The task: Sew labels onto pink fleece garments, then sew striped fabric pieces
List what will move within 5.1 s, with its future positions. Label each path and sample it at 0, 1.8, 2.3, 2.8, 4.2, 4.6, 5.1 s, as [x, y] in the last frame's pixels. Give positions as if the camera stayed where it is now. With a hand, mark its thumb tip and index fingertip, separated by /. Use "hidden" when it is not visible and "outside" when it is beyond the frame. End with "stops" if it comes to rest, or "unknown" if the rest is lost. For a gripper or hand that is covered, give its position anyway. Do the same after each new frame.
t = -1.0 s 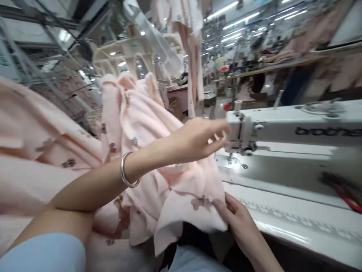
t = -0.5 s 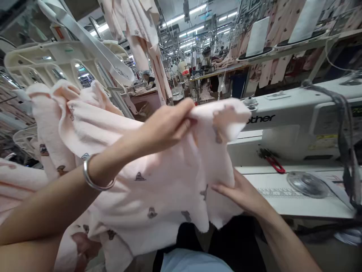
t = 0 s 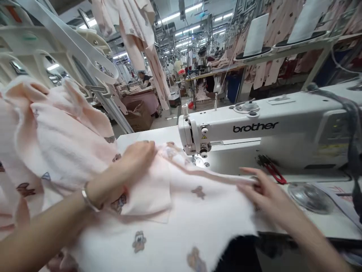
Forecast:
pink fleece garment with bear print: [136, 200] [121, 168] [121, 168] [121, 168] [127, 179] [129, 172] [137, 173]
small white size label: hidden hidden hidden [179, 204] [183, 173] [190, 168] [195, 172]
left hand: [159, 150]/[155, 157] [114, 96]/[116, 93] [87, 22]/[81, 26] [169, 195]/[175, 205] [180, 167]/[180, 171] [187, 164]/[189, 166] [194, 171]/[193, 173]

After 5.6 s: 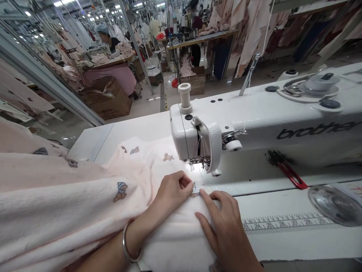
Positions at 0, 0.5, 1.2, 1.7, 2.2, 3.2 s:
pink fleece garment with bear print: [110, 200] [108, 200] [104, 205] [105, 203] [108, 198] [107, 193]
small white size label: [196, 187] [196, 187] [198, 190] [197, 188] [193, 183] [191, 174]
left hand: [192, 184]/[191, 188] [191, 184]/[191, 188] [190, 216]/[201, 195] [188, 214]/[202, 194] [183, 205]/[197, 187] [178, 191]/[192, 177]
right hand: [201, 213]/[201, 191] [201, 212]/[201, 192] [202, 213]/[202, 193] [201, 213]/[201, 192] [197, 202]/[198, 185] [193, 192]/[194, 176]

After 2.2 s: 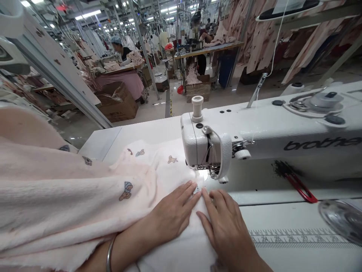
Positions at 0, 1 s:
small white size label: [199, 188] [197, 179]
left hand: [188, 211]/[203, 193] [184, 196]/[198, 183]
right hand: [203, 209]/[204, 191] [199, 198]/[200, 181]

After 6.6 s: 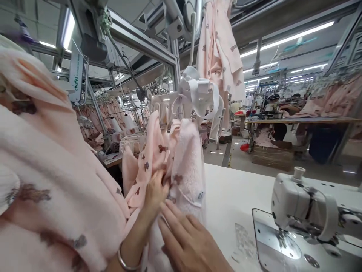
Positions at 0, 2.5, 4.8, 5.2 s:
pink fleece garment with bear print: hidden [273, 269] [231, 208] [231, 208]
small white size label: hidden hidden [221, 132] [311, 256]
left hand: [167, 178]/[167, 174] [265, 164]/[255, 156] [223, 134]/[226, 132] [322, 261]/outside
right hand: [172, 240]/[165, 223] outside unknown

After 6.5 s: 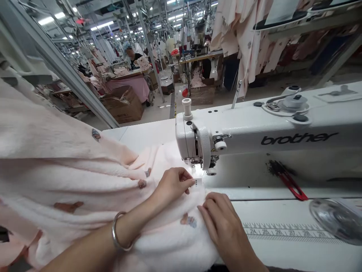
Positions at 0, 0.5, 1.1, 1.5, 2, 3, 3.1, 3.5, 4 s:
pink fleece garment with bear print: [113, 189] [124, 181] [127, 180] [126, 180] [121, 183] [121, 181] stops
small white size label: [197, 182] [197, 181] [197, 180] [197, 181] [196, 181] [196, 178] [195, 177] [194, 174] [194, 171]
left hand: [196, 180]/[193, 183] [195, 179]/[192, 183] [194, 178]/[191, 184] [193, 179]/[191, 184] [189, 196]/[196, 186] [189, 210]/[195, 186] [189, 209]/[194, 185] [186, 203]/[192, 180] [185, 198]/[191, 178]
right hand: [204, 206]/[203, 213] [201, 199]/[202, 185] stops

